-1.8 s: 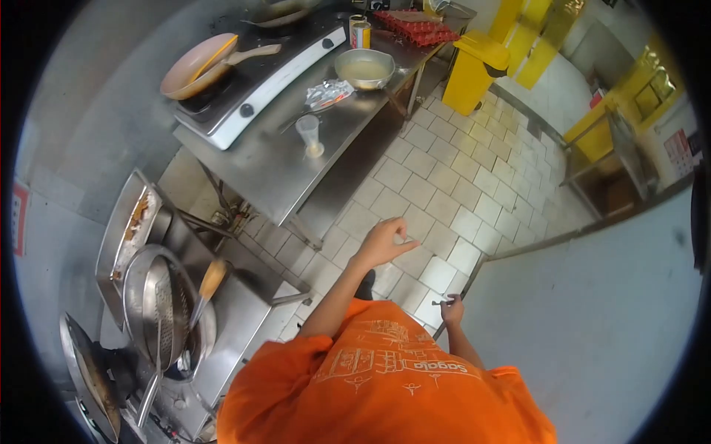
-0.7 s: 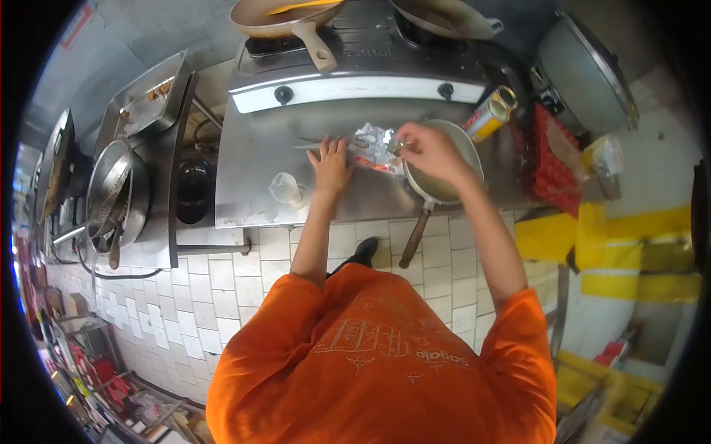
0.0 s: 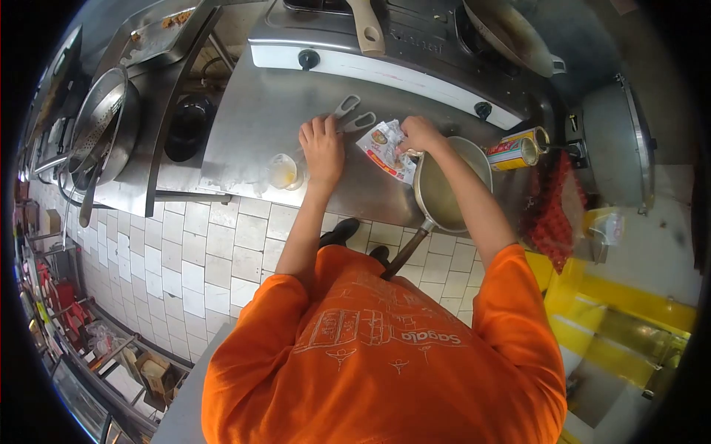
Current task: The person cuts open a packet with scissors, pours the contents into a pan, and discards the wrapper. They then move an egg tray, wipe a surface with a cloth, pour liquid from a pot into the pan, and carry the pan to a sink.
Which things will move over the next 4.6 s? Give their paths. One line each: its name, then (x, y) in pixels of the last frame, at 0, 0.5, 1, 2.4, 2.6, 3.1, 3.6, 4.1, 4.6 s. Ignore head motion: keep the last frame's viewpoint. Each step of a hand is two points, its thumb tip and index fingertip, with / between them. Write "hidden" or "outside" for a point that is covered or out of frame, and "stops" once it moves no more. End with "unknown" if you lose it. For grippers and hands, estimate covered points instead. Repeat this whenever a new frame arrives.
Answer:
white and red printed food packet: (388, 150) (382, 159) (368, 162) (450, 233) (459, 208) (486, 209) (493, 293) (503, 351) (529, 349)
grey-handled scissors: (342, 120) (333, 126) (333, 126) (333, 126) (333, 126) (338, 119) (331, 195) (480, 244) (520, 216)
clear plastic measuring cup: (283, 171) (283, 171) (283, 171) (391, 146) (394, 138) stops
metal saucepan with dark handle: (453, 184) (453, 184) (453, 184) (456, 167) (450, 152) (449, 138) stops
left hand: (346, 136)/(339, 121) (371, 158)/(354, 143) (349, 162)/(340, 152) (394, 163)/(385, 148) (394, 162)/(386, 135) (329, 138)/(328, 123) (327, 218)/(324, 213) (481, 265)/(476, 268) (524, 226)/(529, 211)
right hand: (401, 152)/(411, 138) (379, 150)/(382, 139) (361, 154)/(369, 142) (464, 231)/(465, 221) (473, 208)/(472, 200) (500, 211)/(501, 203) (506, 295)/(507, 287) (513, 353)/(515, 347) (539, 351)/(541, 346)

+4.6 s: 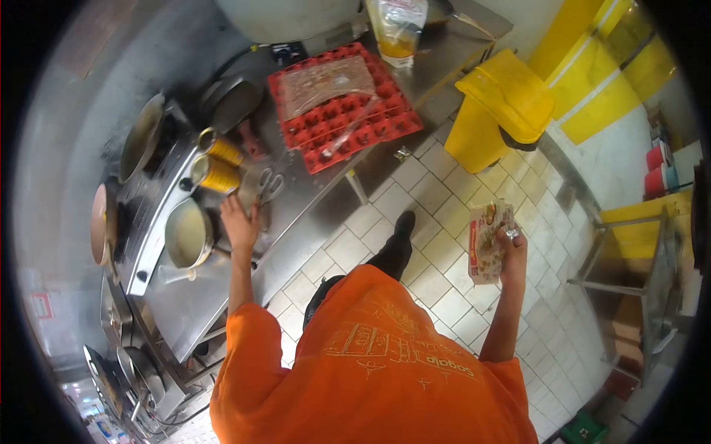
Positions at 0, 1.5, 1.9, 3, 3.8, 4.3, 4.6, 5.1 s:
white and red printed food packet: (490, 242) (586, 149) (602, 141) hidden hidden hidden hidden hidden
flat clear plastic bag: (325, 85) (407, 80) (469, 110) (549, 97) hidden hidden hidden hidden
small wrapper scrap: hidden hidden hidden (422, 45) (422, 45) (428, 56) (424, 54) (503, 115)
left hand: (259, 201)/(244, 192) (458, 69)/(453, 70) (495, 97)/(493, 96) (552, 92)/(549, 90) (465, 212)/(461, 214) (481, 238)/(475, 240) (472, 187)/(466, 185) (484, 174)/(477, 171)
right hand: (500, 233)/(500, 221) (592, 141)/(587, 140) (608, 136)/(605, 137) (559, 100)/(558, 107) (426, 51)/(412, 37) (436, 53)/(429, 51) (429, 53)/(425, 50) (504, 110)/(503, 107)

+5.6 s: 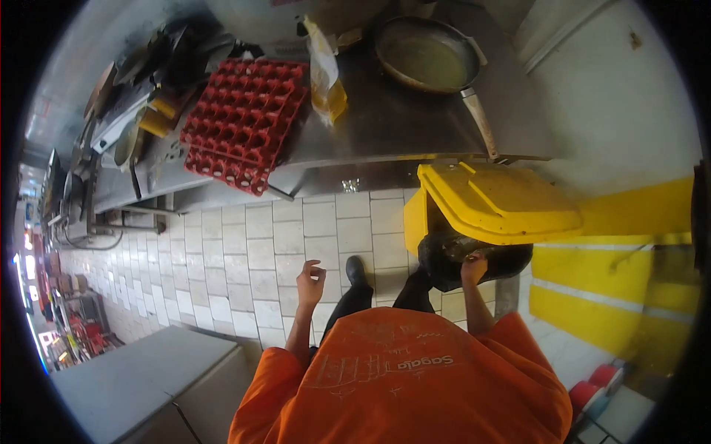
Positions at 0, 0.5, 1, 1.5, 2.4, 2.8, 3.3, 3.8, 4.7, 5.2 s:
small silver foil sachet: (351, 185) (351, 185) (351, 185) (353, 198) (436, 253) (430, 252) (410, 248) (394, 250) (320, 157) hidden
left hand: (324, 271)/(320, 263) (320, 314)/(314, 312) (327, 353)/(325, 353) (323, 347)/(321, 347) (415, 247)/(420, 243) (416, 252)/(416, 250) (396, 251)/(396, 251) (341, 256)/(337, 258) (362, 388)/(367, 391) (284, 308)/(275, 307)
right hand: (467, 257)/(471, 255) (356, 226)/(355, 219) (355, 190)/(358, 189) (355, 200)/(355, 204) (465, 255)/(467, 250) (448, 255)/(446, 247) (419, 258)/(418, 254) (404, 255)/(409, 255) (341, 162)/(345, 154) (315, 251)/(319, 250)

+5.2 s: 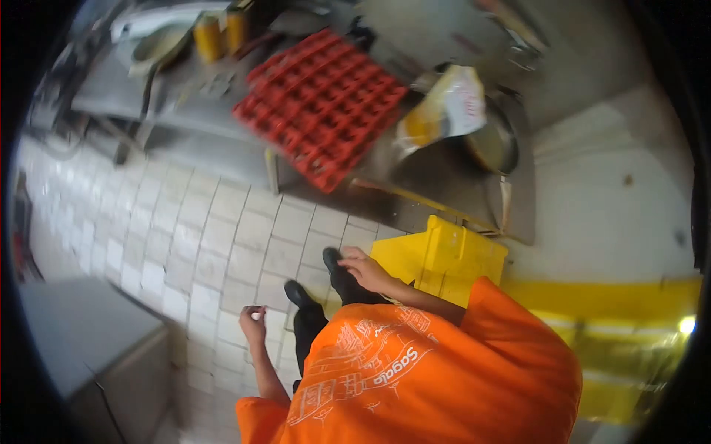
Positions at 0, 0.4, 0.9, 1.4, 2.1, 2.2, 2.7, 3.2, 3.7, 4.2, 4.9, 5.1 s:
cooking oil pouch: (444, 110) (444, 110) (444, 115) (456, 112) (465, 116) stops
red plastic egg tray: (330, 102) (330, 102) (330, 102) (330, 102) (330, 102) (330, 102) (325, 96) (321, 96) (315, 99) (303, 123) (304, 125) (312, 102)
left hand: (266, 310)/(255, 307) (364, 243)/(356, 232) (439, 142)/(430, 113) (446, 143)/(447, 115) (404, 145)/(386, 121) (309, 140)/(289, 127) (247, 77)/(247, 80) (242, 71)/(243, 72) (231, 86)/(234, 84) (211, 117)/(213, 117) (221, 110)/(222, 115) (231, 97)/(231, 99)
right hand: (348, 265)/(350, 265) (517, 208)/(526, 206) (499, 198)/(502, 203) (483, 169)/(488, 161) (451, 147)/(454, 135) (455, 162)/(455, 155) (374, 141)/(373, 140) (371, 141)/(373, 140) (361, 153)/(362, 153) (345, 189)/(344, 190) (343, 180)/(347, 179) (358, 149)/(362, 150)

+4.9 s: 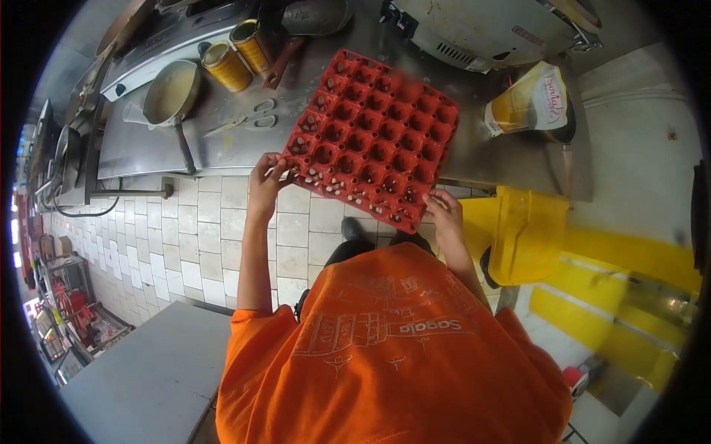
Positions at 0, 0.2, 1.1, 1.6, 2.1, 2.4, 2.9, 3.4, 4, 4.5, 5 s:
red plastic egg tray: (372, 138) (372, 111) (381, 114) (381, 110) (393, 102) (397, 101) (397, 103) (396, 105) (361, 210) (379, 312) (350, 327)
red plastic egg tray: (374, 161) (374, 161) (374, 161) (374, 161) (374, 161) (374, 161) (374, 161) (390, 142) (363, 215) (380, 310) (355, 326)
left hand: (286, 158)/(288, 159) (290, 138)/(290, 139) (304, 149)/(303, 148) (306, 122)/(306, 118) (314, 109)/(316, 103) (319, 110)/(319, 105) (326, 108)/(323, 104) (322, 98)/(326, 107) (287, 257)/(295, 248) (342, 357)/(345, 351) (334, 365)/(338, 360)
right hand: (428, 193)/(431, 190) (437, 160)/(440, 159) (451, 165)/(453, 162) (446, 156)/(449, 152) (464, 147)/(465, 143) (468, 145)/(468, 141) (471, 145)/(470, 143) (470, 141)/(460, 143) (444, 231)/(437, 221) (432, 304)/(428, 297) (386, 317)/(384, 308)

